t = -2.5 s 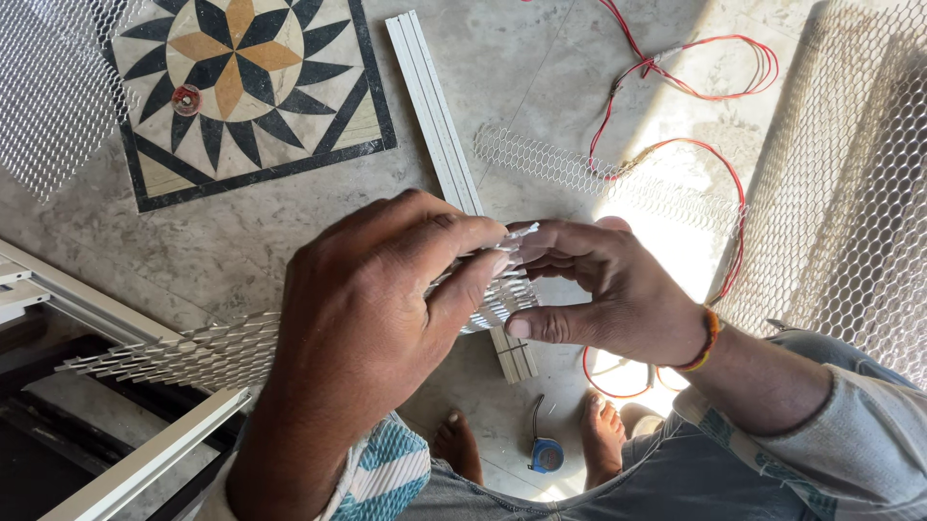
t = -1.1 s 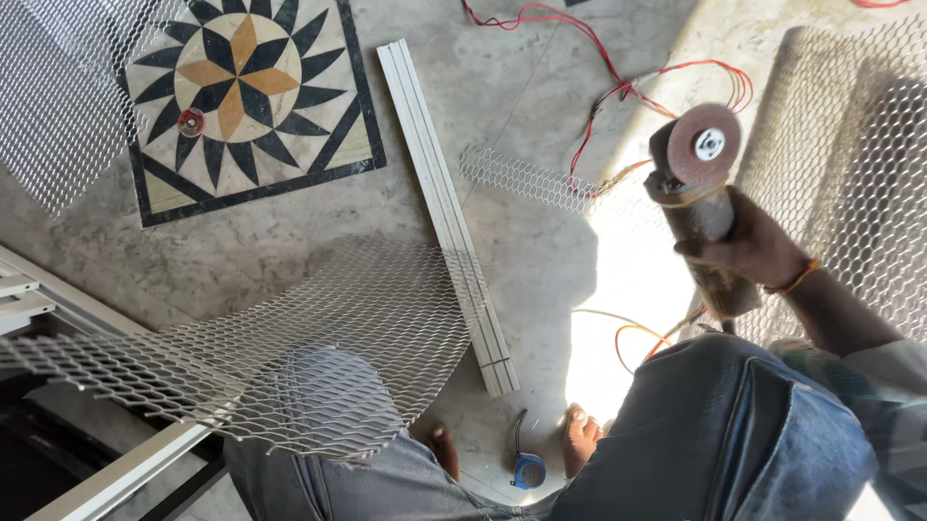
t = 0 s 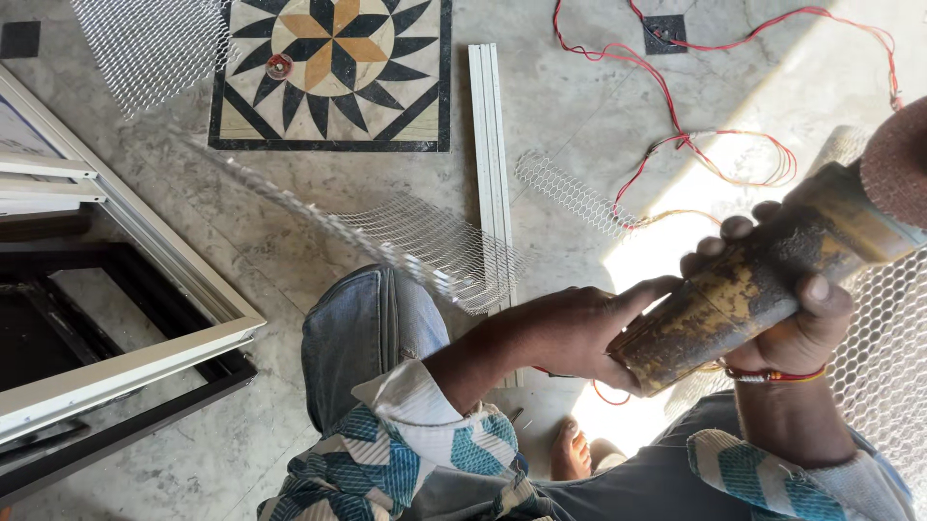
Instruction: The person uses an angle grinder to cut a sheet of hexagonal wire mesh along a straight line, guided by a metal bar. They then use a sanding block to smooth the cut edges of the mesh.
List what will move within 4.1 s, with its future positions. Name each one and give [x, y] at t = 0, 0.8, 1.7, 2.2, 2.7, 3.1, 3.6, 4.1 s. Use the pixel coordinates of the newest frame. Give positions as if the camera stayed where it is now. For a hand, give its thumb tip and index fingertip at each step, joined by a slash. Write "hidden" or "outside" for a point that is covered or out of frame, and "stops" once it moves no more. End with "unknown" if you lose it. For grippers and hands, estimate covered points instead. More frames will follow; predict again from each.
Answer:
cut sheet of hexagonal wire mesh: [384, 243] [384, 243] [396, 168] [394, 181] [392, 186] [394, 190] [399, 190] [402, 189]
worn yellow angle grinder: [782, 268] [768, 254] [738, 256] [719, 247] [707, 243] stops
left hand: [647, 401]/[678, 280] [378, 326]/[312, 251] [573, 148]/[569, 112] [569, 145]/[572, 107] [578, 149]/[573, 111] [583, 147]/[586, 103] [589, 149]/[591, 104] [595, 148]/[595, 105]
right hand: [818, 287]/[766, 221] [780, 274]/[750, 220] [690, 281]/[704, 236] [669, 276]/[687, 228] [662, 271]/[682, 221] stops

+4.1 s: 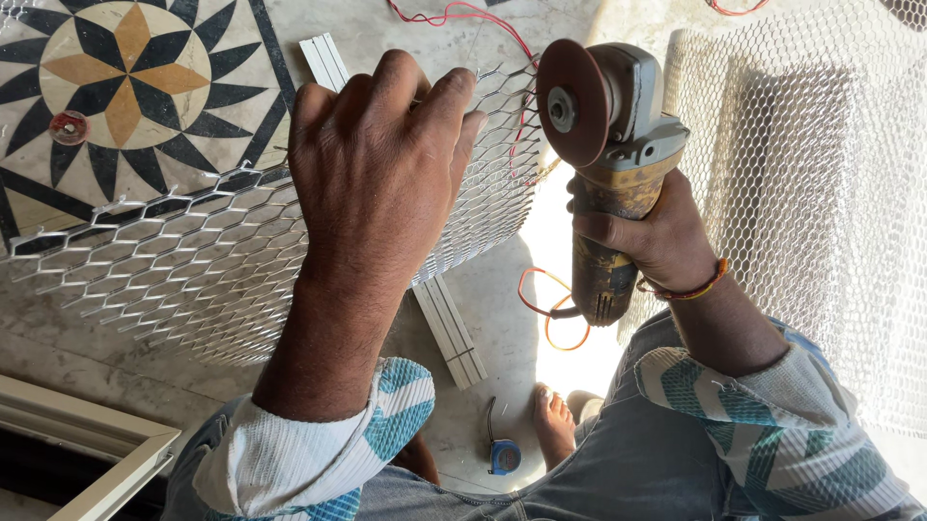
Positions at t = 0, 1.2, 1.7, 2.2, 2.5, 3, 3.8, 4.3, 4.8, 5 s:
cut sheet of hexagonal wire mesh: [278, 239] [283, 235] [289, 223] [282, 219] [243, 205] [240, 187] [250, 193] [260, 195] [268, 197] [270, 200]
worn yellow angle grinder: [616, 185] [617, 180] [624, 181] [625, 194] [617, 211] [591, 245] [600, 239] stops
left hand: [478, 125]/[461, 78] [483, 137]/[467, 84] [490, 145]/[478, 98] [478, 142]/[469, 95] [448, 154]/[438, 116] [434, 171]/[426, 140] [455, 169]/[449, 138] [462, 167]/[453, 138] [469, 165]/[458, 138] [465, 162]/[457, 131]
right hand: [583, 226]/[587, 169] [586, 222]/[587, 169] [593, 223]/[593, 172] [596, 231]/[593, 179] [599, 249]/[581, 196] [600, 249]/[548, 214] [606, 238]/[555, 213] stops

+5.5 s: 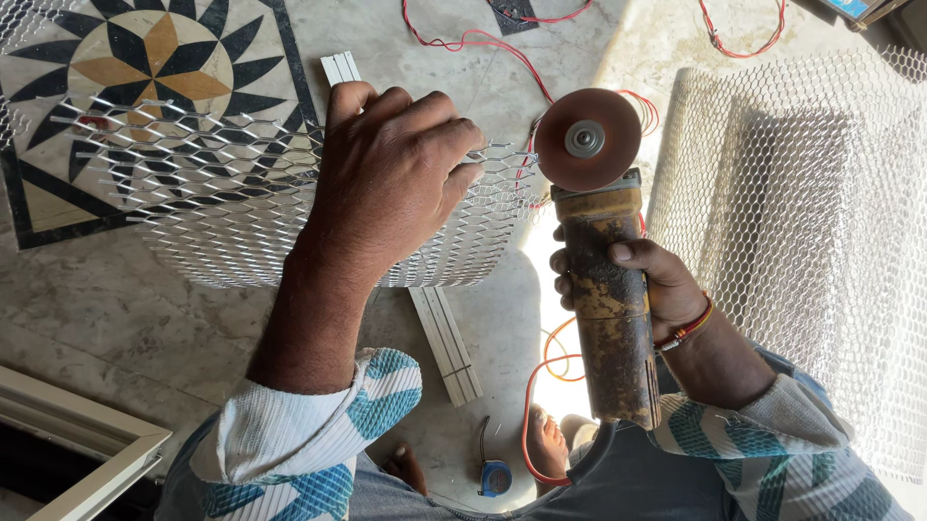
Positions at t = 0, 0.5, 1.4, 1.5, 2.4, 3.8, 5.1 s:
cut sheet of hexagonal wire mesh: [293, 203] [296, 203] [132, 167] [76, 157] [232, 126] stops
worn yellow angle grinder: [604, 260] [601, 262] [666, 208] [670, 196] [622, 208] [551, 290] [573, 271]
left hand: [477, 174]/[471, 144] [478, 173]/[473, 144] outside outside [606, 338]/[624, 312] [563, 474]/[570, 413] [209, 178]/[186, 170]
right hand: [619, 252]/[560, 231] [619, 248]/[553, 237] [675, 203]/[631, 172] [678, 196]/[633, 166] [618, 201]/[591, 199] [542, 327]/[565, 293] [619, 211]/[637, 182]

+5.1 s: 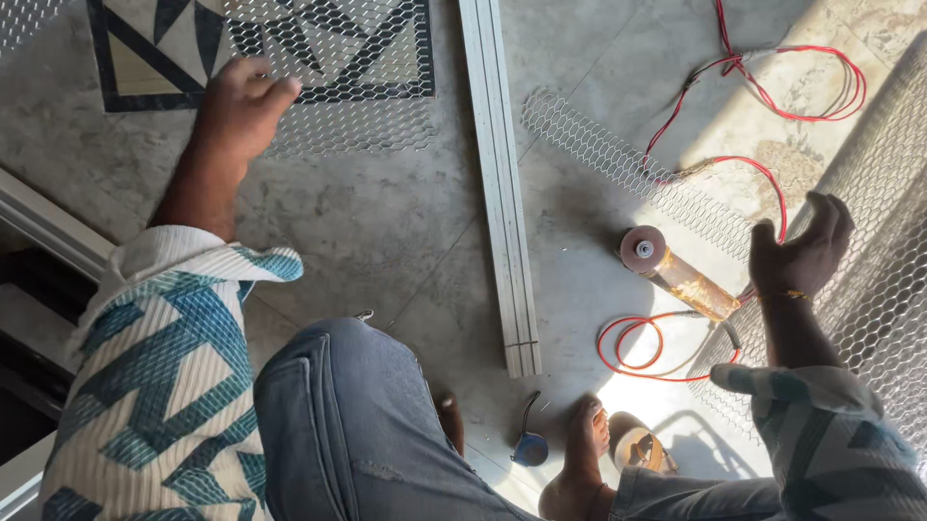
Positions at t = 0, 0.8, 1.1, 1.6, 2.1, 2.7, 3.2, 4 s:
cut sheet of hexagonal wire mesh: [336, 58] [336, 58] [336, 58] outside outside outside outside outside
left hand: [301, 84]/[276, 65] [325, 192]/[226, 173] [310, 217]/[227, 182] [283, 44]/[264, 37] outside outside outside outside
right hand: [766, 223]/[808, 194] [460, 110]/[477, 56] [460, 107]/[481, 57] [472, 113]/[485, 65] [468, 100]/[476, 56] [486, 76]/[499, 46] unknown

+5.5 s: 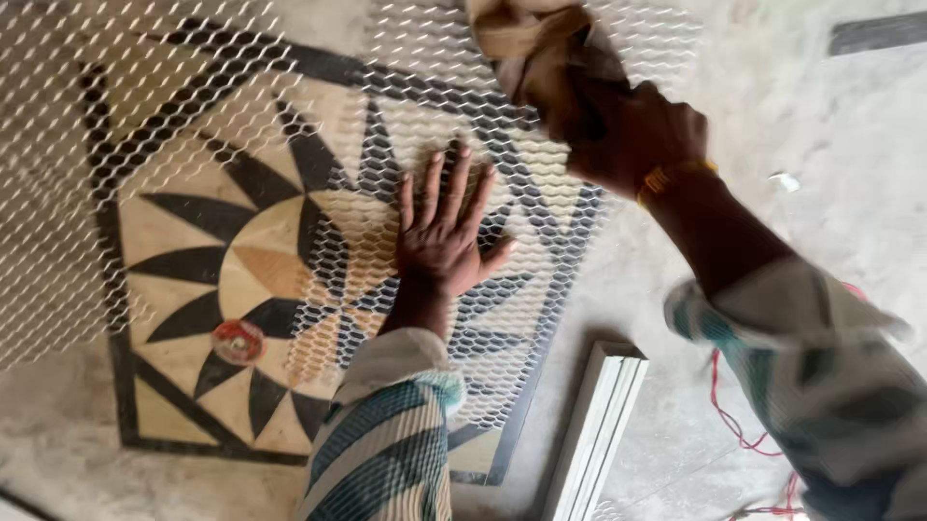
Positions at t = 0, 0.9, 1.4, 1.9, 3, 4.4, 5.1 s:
brown strapped sandal: [547, 58] [526, 72] [638, 114] [604, 205] [559, 208] [508, 167] [497, 126]
left hand: [509, 238]/[483, 165] [514, 237]/[485, 166] [516, 235]/[487, 158] [480, 201]/[455, 162] [475, 205]/[448, 149] [475, 304]/[445, 247] [476, 309]/[442, 248]
right hand: [568, 134]/[569, 54] [531, 150]/[518, 71] [633, 205]/[659, 148] [596, 269]/[609, 246] [540, 275]/[576, 237] [484, 244]/[498, 169] [461, 241]/[466, 194]

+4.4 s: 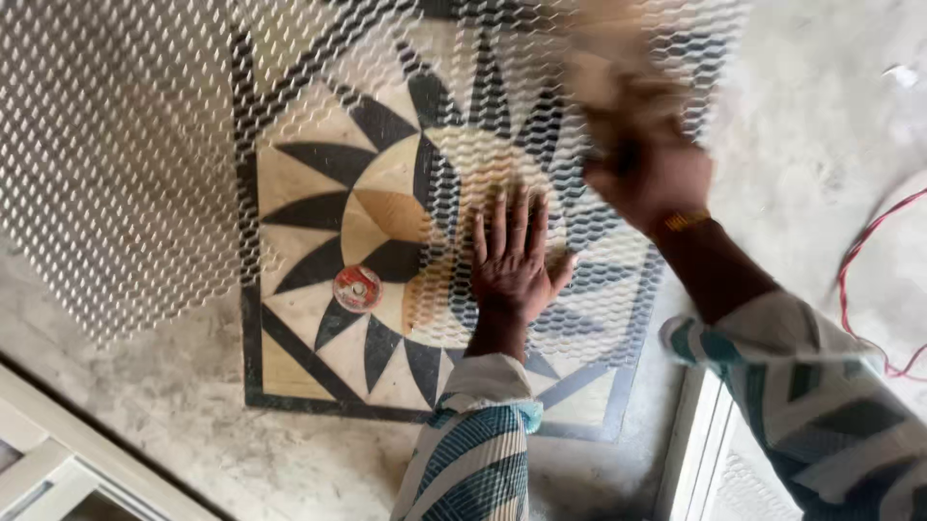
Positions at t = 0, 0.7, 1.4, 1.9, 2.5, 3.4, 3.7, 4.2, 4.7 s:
cut sheet of hexagonal wire mesh: [558, 137] [558, 137] [558, 137] [558, 137] [558, 137] [579, 240] [578, 231] [582, 230] [576, 267]
brown strapped sandal: [623, 80] [610, 40] [688, 153] [645, 256] [687, 272] [642, 435] [558, 375] [546, 452] [570, 486]
left hand: [573, 253]/[538, 196] [573, 259]/[539, 194] [561, 253]/[529, 194] [544, 306]/[533, 217] [557, 307]/[541, 213] [518, 266]/[554, 220] [519, 262]/[554, 219] [516, 264]/[539, 227] [487, 370]/[463, 343]
right hand: [597, 166]/[610, 86] [574, 165]/[573, 121] [651, 265]/[688, 207] [660, 316]/[704, 274] [642, 359]/[689, 312] [582, 436]/[618, 387] [568, 447]/[596, 406] outside/[583, 490] [573, 386]/[587, 339]

